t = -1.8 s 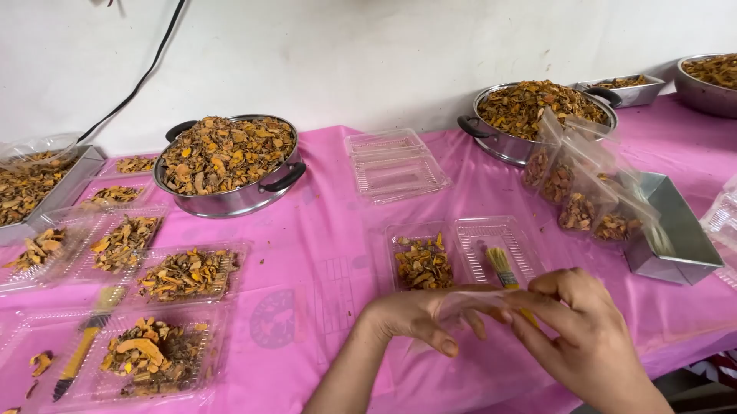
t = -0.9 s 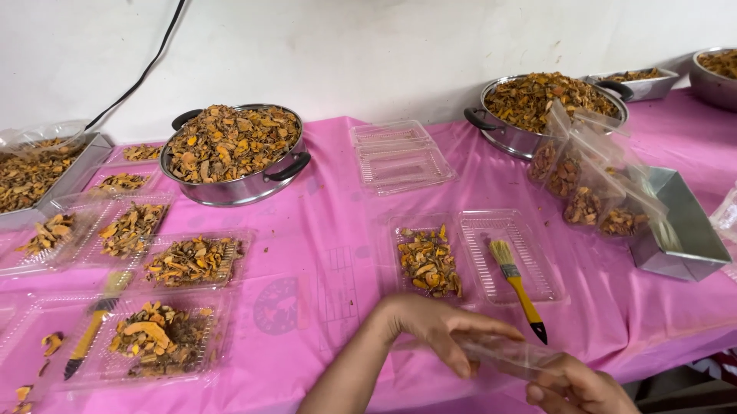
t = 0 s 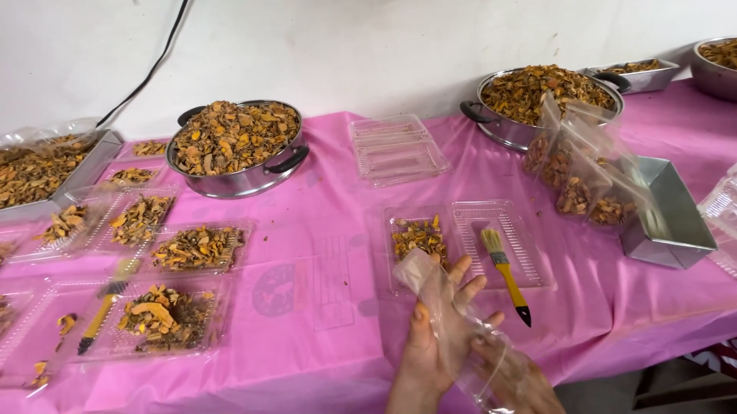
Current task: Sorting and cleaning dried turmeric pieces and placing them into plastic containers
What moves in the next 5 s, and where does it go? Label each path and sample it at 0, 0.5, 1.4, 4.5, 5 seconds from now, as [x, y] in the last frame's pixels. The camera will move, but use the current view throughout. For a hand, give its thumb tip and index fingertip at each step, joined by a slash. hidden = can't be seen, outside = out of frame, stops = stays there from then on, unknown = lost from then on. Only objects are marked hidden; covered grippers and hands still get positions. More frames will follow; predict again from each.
clear zip bag: [455, 322] [455, 316] [409, 308] [471, 286] [449, 306]
left hand: [418, 310]/[444, 261] [449, 324]/[468, 295] [394, 316]/[409, 275] outside/[417, 326] [469, 343]/[444, 267]
right hand: [480, 403]/[480, 342] [437, 373]/[446, 303] [429, 379]/[443, 328] [505, 334]/[500, 293] [440, 329]/[428, 293]

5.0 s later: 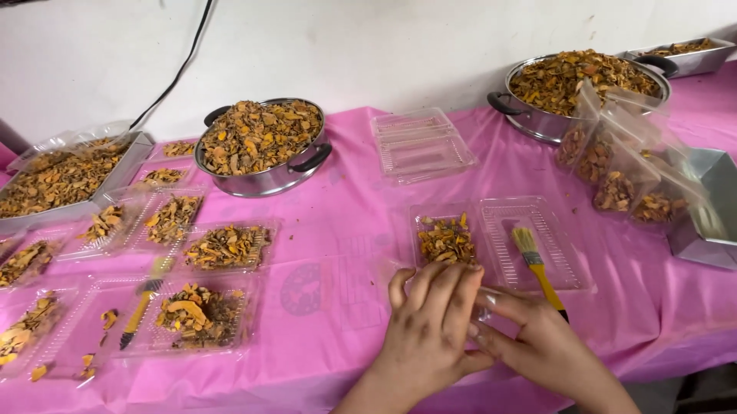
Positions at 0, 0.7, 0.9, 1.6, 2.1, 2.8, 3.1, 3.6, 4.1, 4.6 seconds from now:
clear zip bag: [481, 308] [391, 241] [392, 246] [408, 241] [441, 231] [401, 248] [408, 256] stops
portion of dried turmeric pieces: [446, 241] [446, 241] [450, 246] [454, 243] [460, 256] [445, 261] [445, 261] [445, 261] [445, 261] [437, 270]
left hand: [503, 347]/[477, 269] [431, 278]/[421, 219] [433, 274]/[423, 216] [459, 256]/[425, 207] [468, 253]/[433, 204] [402, 200]/[416, 196] [408, 207]/[411, 198] [400, 202]/[406, 201] [413, 201]/[413, 200] [406, 210]/[415, 200]
right hand: [471, 331]/[458, 293] [446, 268]/[438, 246] [454, 251]/[443, 237] [453, 235]/[442, 210] [449, 224]/[433, 208] [438, 226]/[439, 211] [437, 238]/[437, 237] [432, 238]/[431, 237] [448, 276]/[438, 239] [440, 268]/[425, 254]

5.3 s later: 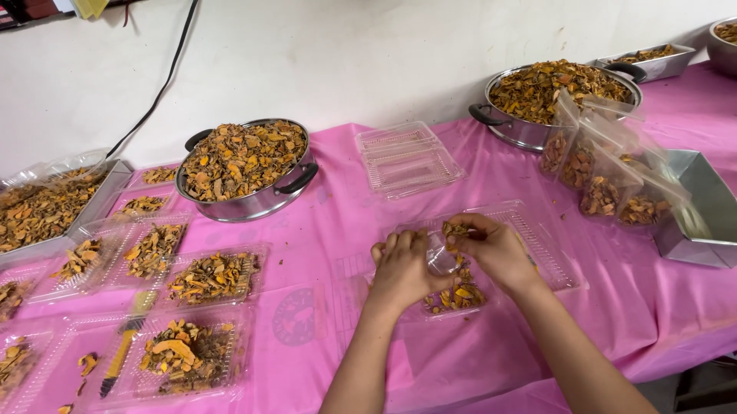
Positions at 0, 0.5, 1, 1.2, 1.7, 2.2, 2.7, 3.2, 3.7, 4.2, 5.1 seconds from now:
clear zip bag: [435, 259] [430, 248] [381, 277] [395, 288] [407, 292] [402, 293] [387, 291] [387, 291] [398, 291] stops
portion of dried turmeric pieces: [456, 276] [451, 276] [382, 286] [391, 297] [402, 301] [397, 303] [382, 310] [386, 308] [394, 313] [395, 308] [394, 307]
left hand: [456, 282]/[424, 233] [454, 268]/[424, 220] [380, 244]/[393, 214] [408, 243]/[421, 234] [429, 247]/[436, 250] [428, 247]/[438, 251] [396, 237]/[417, 239] [382, 230]/[426, 240] [405, 227]/[424, 236] [405, 227]/[409, 232] [400, 223]/[403, 234]
right hand: [446, 244]/[447, 221] [441, 238]/[434, 214] [444, 260]/[439, 226] [455, 303]/[436, 255] [470, 293]/[453, 281] [449, 290]/[438, 272] [432, 318]/[421, 276] [439, 314]/[425, 274] [459, 275]/[455, 272] [428, 258]/[425, 243] [477, 293]/[451, 279]

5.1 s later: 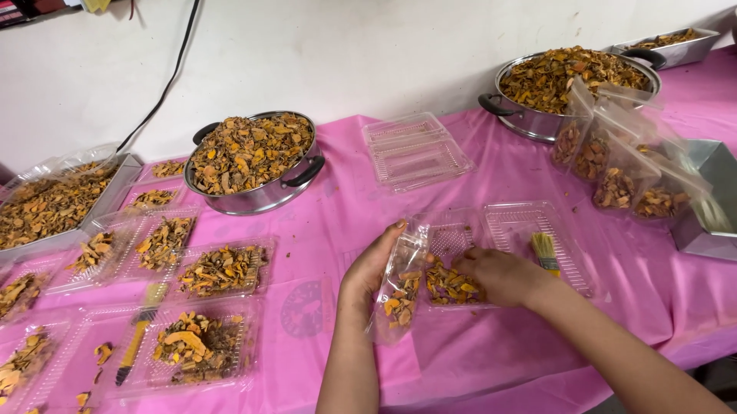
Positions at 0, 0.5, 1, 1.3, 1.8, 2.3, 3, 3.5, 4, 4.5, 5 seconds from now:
clear zip bag: [401, 285] [402, 287] [403, 286] [400, 284] [401, 230] [430, 238] [429, 241] [398, 250] [413, 282] stops
portion of dried turmeric pieces: [401, 301] [402, 303] [402, 304] [401, 302] hidden hidden hidden [399, 262] [407, 298] stops
left hand: [406, 217]/[409, 228] [411, 218]/[409, 227] [412, 220]/[410, 231] [408, 223]/[408, 229] [429, 251]/[398, 196] [454, 256]/[430, 210] [454, 257]/[429, 214] [412, 237]/[399, 199] [426, 232]/[439, 233] [428, 224]/[433, 226] [424, 224]/[424, 229]
right hand: [485, 288]/[458, 273] [452, 293]/[435, 271] [446, 308]/[425, 270] [443, 307]/[424, 294] [464, 249]/[450, 233] [450, 231]/[440, 213] [444, 222]/[426, 210] [453, 210]/[436, 196] [428, 282]/[426, 259] [461, 283]/[448, 281] [481, 288]/[463, 283]

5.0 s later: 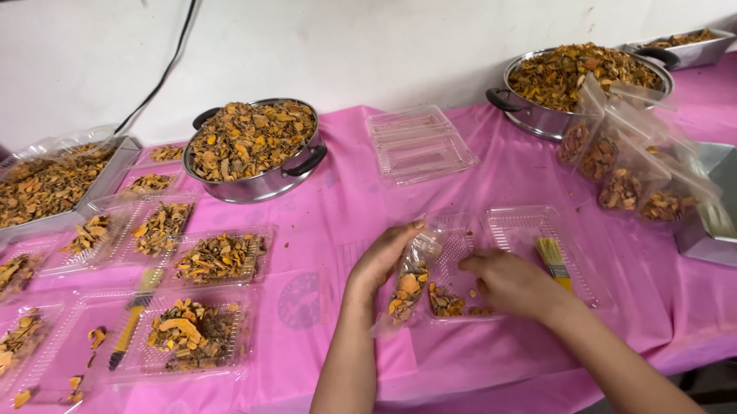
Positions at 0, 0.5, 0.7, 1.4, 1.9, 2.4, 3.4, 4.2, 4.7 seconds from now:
clear zip bag: [410, 278] [411, 280] [410, 281] [410, 281] [410, 280] [408, 277] [401, 233] [418, 258] [422, 275]
portion of dried turmeric pieces: [407, 292] [407, 292] [407, 293] [408, 292] [408, 291] [406, 290] [396, 234] [415, 273] [419, 284]
left hand: [429, 218]/[427, 223] [438, 218]/[439, 227] [438, 217]/[438, 225] [434, 217]/[432, 225] [434, 217]/[435, 225] [426, 212]/[429, 219] [429, 238]/[397, 191] [429, 228]/[425, 199] [448, 223]/[449, 227]
right hand: [483, 285]/[465, 279] [475, 286]/[479, 285] [476, 296]/[481, 288] [472, 302]/[469, 294] [458, 314]/[421, 286] [460, 312]/[427, 302] [476, 269]/[462, 259] [491, 251]/[479, 246] [479, 309]/[484, 305]

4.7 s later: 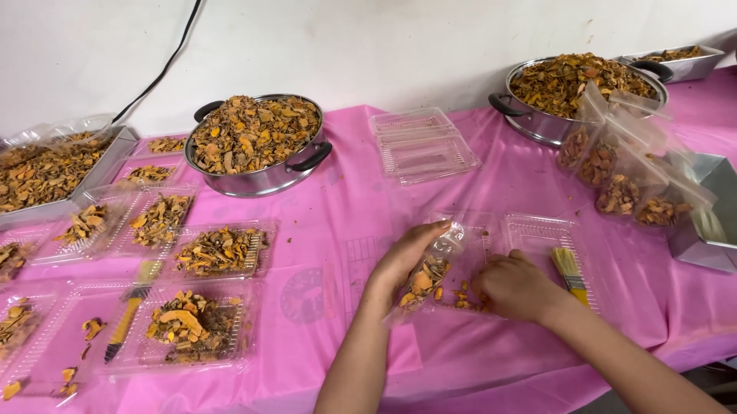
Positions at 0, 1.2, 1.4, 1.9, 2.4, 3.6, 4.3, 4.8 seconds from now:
left hand: [455, 220]/[453, 226] [458, 216]/[452, 221] [453, 213]/[446, 218] [467, 218]/[448, 221] [452, 216]/[439, 218] [452, 226]/[453, 222] [442, 228]/[445, 231] [448, 219]/[443, 221]
right hand: [480, 307]/[485, 304] [443, 303]/[434, 303] [436, 305]/[434, 306] [433, 314]/[430, 302] [472, 315]/[466, 313] [485, 227]/[470, 216] [485, 303]/[499, 299] [502, 294]/[496, 288]

